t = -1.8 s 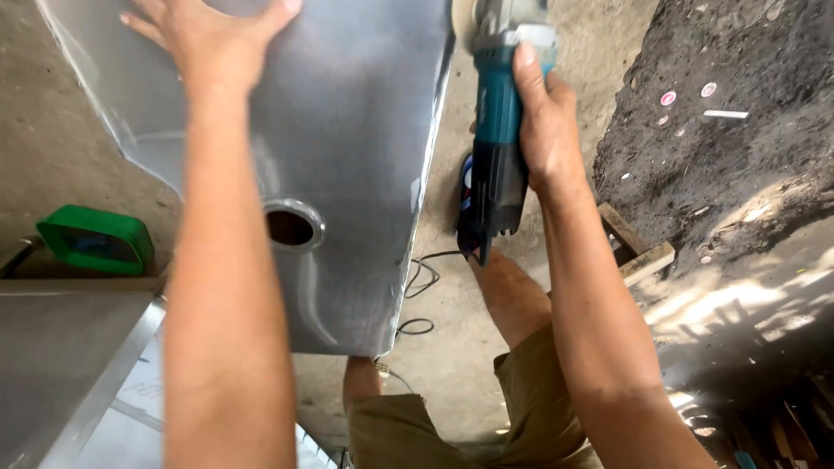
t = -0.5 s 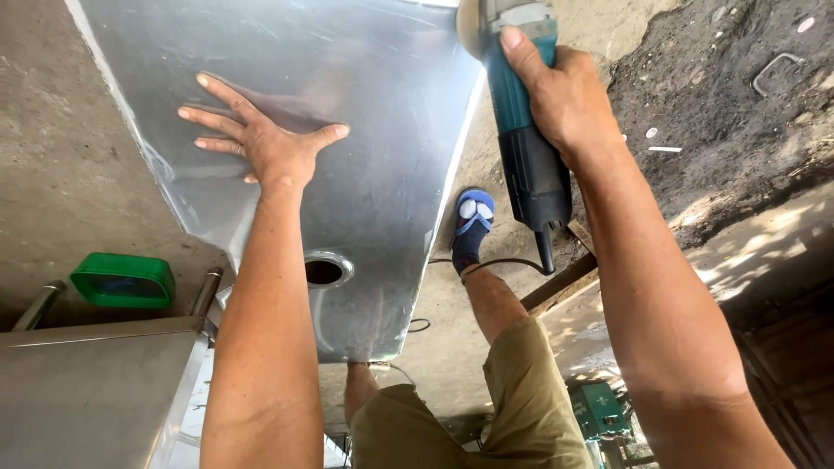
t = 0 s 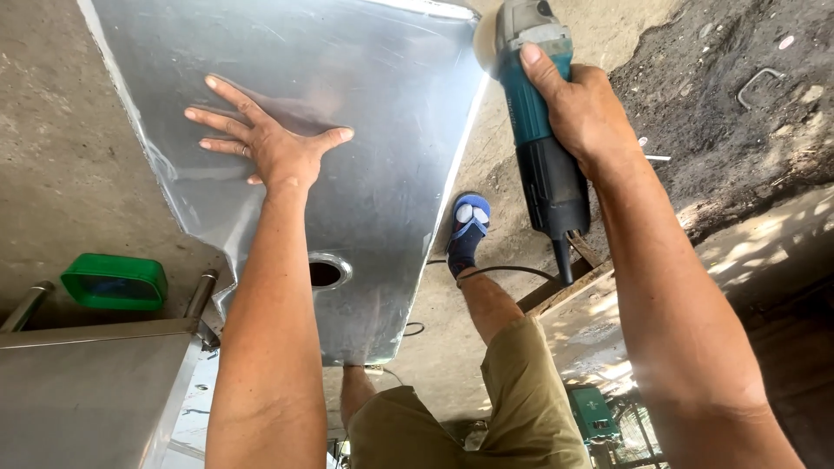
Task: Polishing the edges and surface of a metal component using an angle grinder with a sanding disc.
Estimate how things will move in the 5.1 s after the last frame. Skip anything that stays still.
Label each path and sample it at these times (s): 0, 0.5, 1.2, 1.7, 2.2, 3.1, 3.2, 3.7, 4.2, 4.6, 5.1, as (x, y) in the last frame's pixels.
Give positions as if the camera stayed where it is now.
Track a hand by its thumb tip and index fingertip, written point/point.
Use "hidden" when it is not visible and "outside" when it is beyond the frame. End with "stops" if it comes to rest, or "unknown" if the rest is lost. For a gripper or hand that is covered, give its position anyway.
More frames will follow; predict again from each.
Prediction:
teal and black angle grinder: (540, 128) (539, 122) (451, 84) (331, 50) (251, 38) (525, 113) (532, 115) (508, 111) (515, 118) (514, 97) (456, 104)
left hand: (345, 136)/(214, 80) (347, 137)/(223, 89) (329, 118)/(247, 94) (334, 118)/(257, 89) (336, 120)/(262, 85) (328, 113)/(247, 87) stops
right hand: (527, 53)/(536, 96) (516, 45)/(535, 85) (395, 10)/(448, 43) outside outside (499, 38)/(535, 75) (505, 39)/(539, 78) (473, 37)/(513, 73) (477, 41)/(517, 77) (471, 27)/(524, 64) (408, 25)/(469, 52)

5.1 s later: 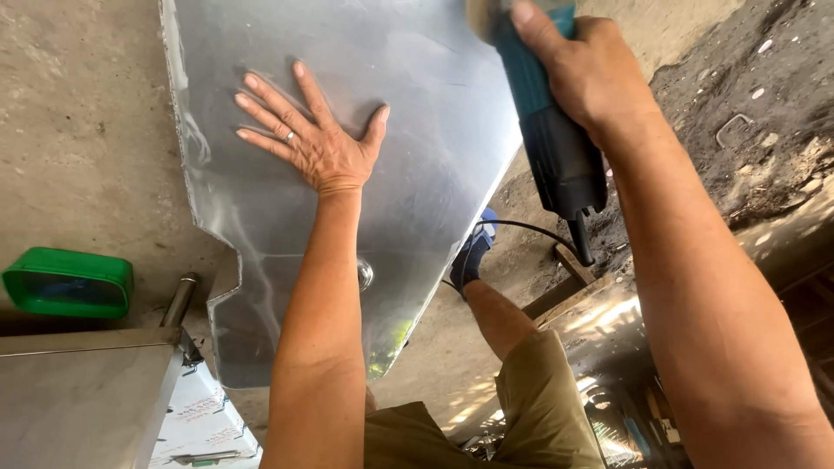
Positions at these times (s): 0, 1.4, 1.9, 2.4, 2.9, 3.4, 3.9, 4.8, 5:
teal and black angle grinder: (545, 102) (490, 52) (434, 48) (378, 22) (498, 81) (438, 60) (443, 59) (377, 15) (414, 28)
left hand: (385, 103)/(294, 67) (386, 103)/(301, 66) (389, 107)/(307, 66) (391, 110)/(310, 64) stops
right hand: (527, 13)/(555, 53) outside outside outside outside/(500, 29) outside outside outside outside

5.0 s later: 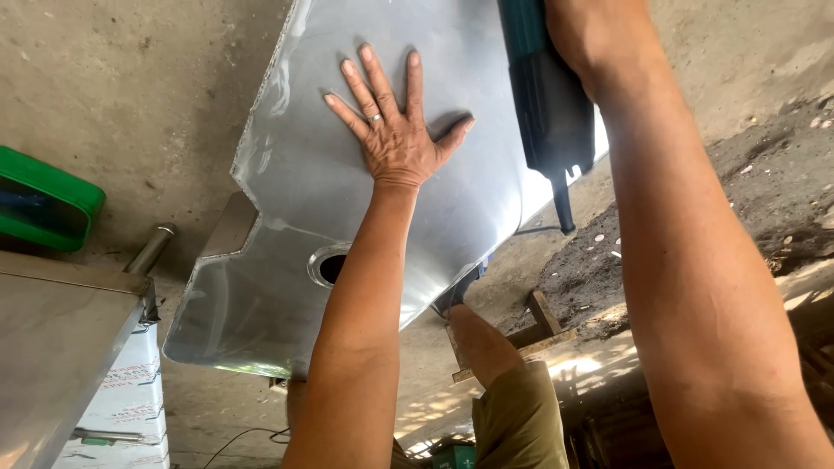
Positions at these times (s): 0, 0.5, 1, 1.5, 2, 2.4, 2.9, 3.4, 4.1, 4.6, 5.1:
teal and black angle grinder: (543, 59) (620, 166) (578, 123) (547, 99) (596, 161) (613, 145) (612, 142) (613, 145) (630, 159) (626, 152) (681, 146)
left hand: (472, 120)/(412, 54) (470, 116)/(400, 52) (469, 117)/(397, 54) (468, 117)/(399, 55) (469, 113)/(398, 50) (467, 113)/(394, 51) stops
right hand: outside/(564, 5) (649, 93)/(625, 129) (590, 42)/(580, 83) (556, 14)/(560, 32) (630, 91)/(603, 126) (641, 62)/(614, 108) (634, 60)/(616, 104) (628, 62)/(609, 110) (649, 80)/(624, 123) (652, 74)/(630, 118) (722, 57)/(666, 117)

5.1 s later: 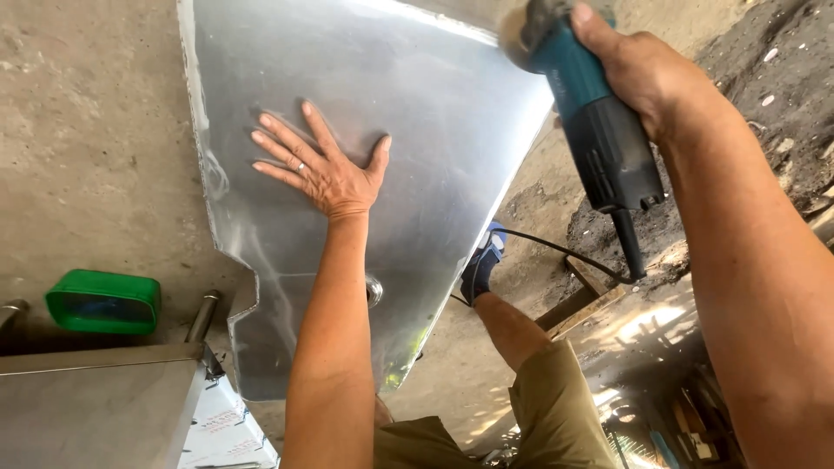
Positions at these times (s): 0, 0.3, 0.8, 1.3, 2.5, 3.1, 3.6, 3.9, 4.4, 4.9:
teal and black angle grinder: (593, 102) (547, 71) (429, 24) (422, 45) (510, 413) outside (334, 379) (324, 365) stops
left hand: (388, 135)/(304, 105) (388, 134)/(305, 105) (390, 136)/(312, 106) (392, 133)/(314, 101) (491, 455)/(506, 446) outside (374, 383)/(351, 389) (367, 359)/(347, 374) (366, 347)/(347, 370) (372, 355)/(347, 375)
right hand: (586, 5)/(576, 72) outside/(529, 44) outside outside/(405, 11) (507, 399)/(502, 372) outside (509, 403)/(516, 387) (548, 331)/(572, 302) (447, 297)/(472, 259) (486, 272)/(489, 230)

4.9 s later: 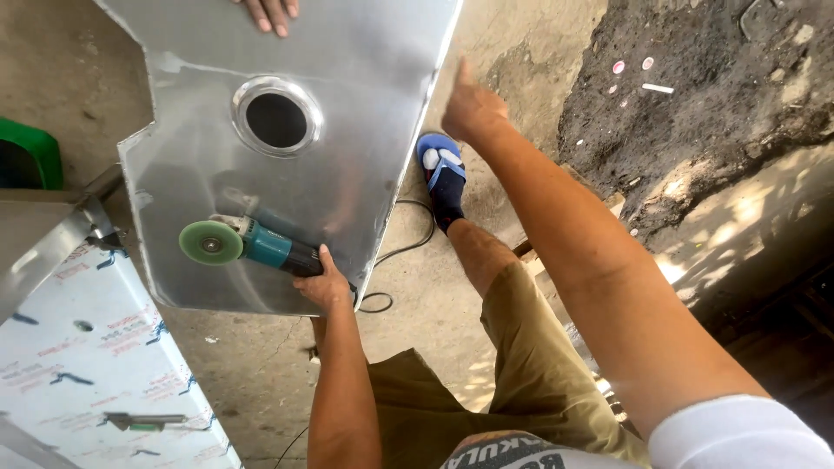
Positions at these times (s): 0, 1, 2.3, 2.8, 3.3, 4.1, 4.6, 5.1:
teal and black angle grinder: (265, 245) (294, 253) stops
left hand: (326, 246)/(296, 276) (416, 398)/(415, 384) unknown
right hand: (466, 111)/(471, 49) (581, 283)/(586, 276) outside outside outside outside outside outside

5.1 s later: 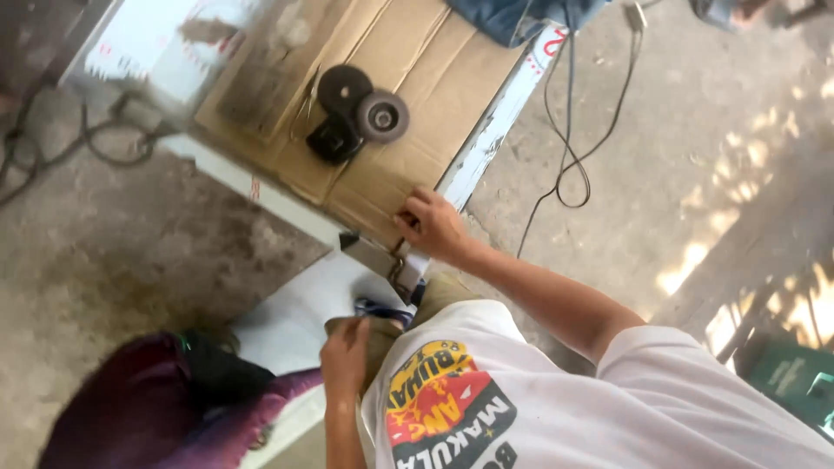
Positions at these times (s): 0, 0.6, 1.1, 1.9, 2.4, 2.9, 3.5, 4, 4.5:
left hand: (368, 326)/(365, 325) (480, 395)/(499, 360) outside outside/(527, 12) (590, 64)/(577, 82) outside outside outside outside
right hand: (400, 221)/(408, 218) (437, 265)/(447, 261) (625, 405)/(631, 391) outside/(825, 135) outside outside outside unknown

